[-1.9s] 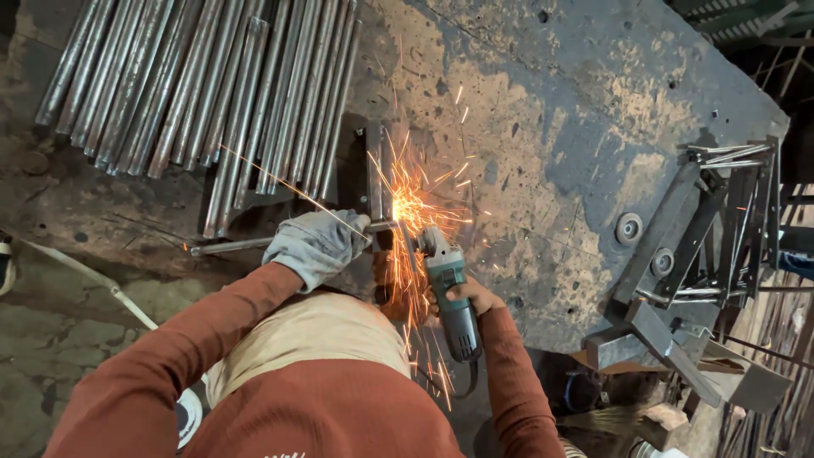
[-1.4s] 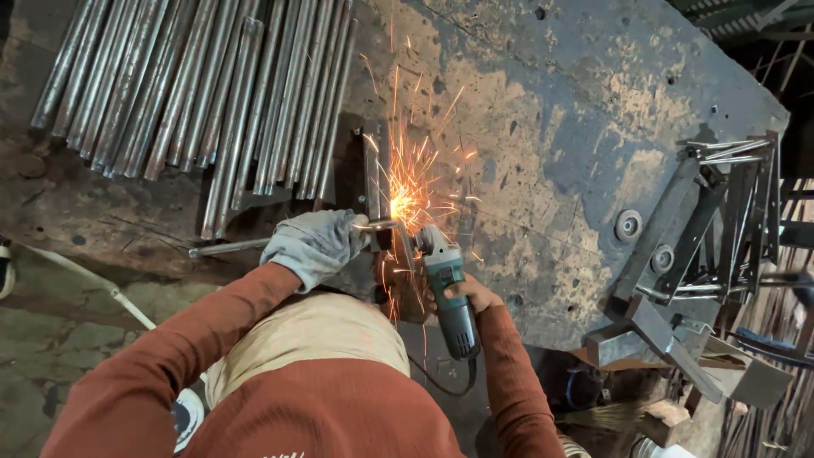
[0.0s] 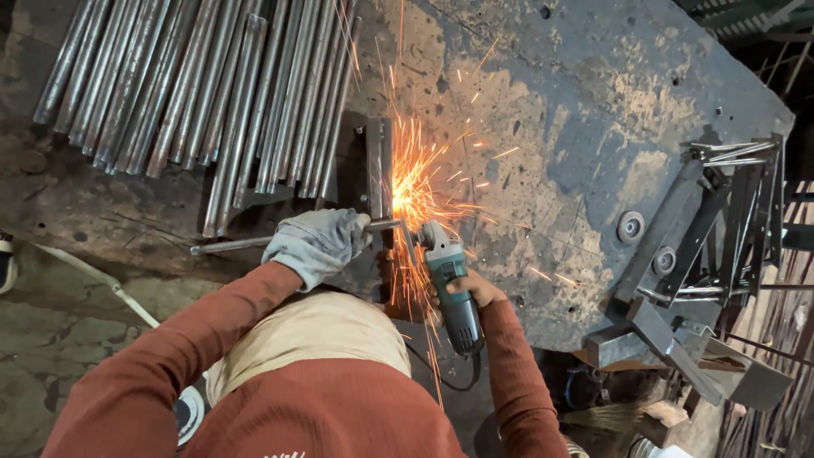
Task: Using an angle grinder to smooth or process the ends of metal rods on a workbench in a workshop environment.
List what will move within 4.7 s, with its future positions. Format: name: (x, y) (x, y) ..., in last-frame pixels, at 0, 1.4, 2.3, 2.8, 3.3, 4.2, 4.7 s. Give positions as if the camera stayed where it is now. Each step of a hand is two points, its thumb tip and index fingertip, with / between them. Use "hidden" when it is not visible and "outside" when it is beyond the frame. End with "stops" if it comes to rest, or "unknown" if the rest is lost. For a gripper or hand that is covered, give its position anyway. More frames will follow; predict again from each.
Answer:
teal angle grinder: (449, 280) (446, 287) (447, 283) (447, 287) (447, 284) (448, 280) (443, 302)
left hand: (367, 236)/(355, 235) (368, 229)/(359, 227) (369, 238)/(359, 230) (369, 237)/(358, 230) (369, 239)/(357, 231) (371, 236)/(361, 226) (336, 241)/(364, 223)
right hand: (451, 291)/(428, 270) (449, 297)/(432, 282) (449, 294)/(427, 272) (449, 298)/(430, 281) (449, 294)/(429, 277) (450, 290)/(433, 276) (440, 314)/(431, 287)

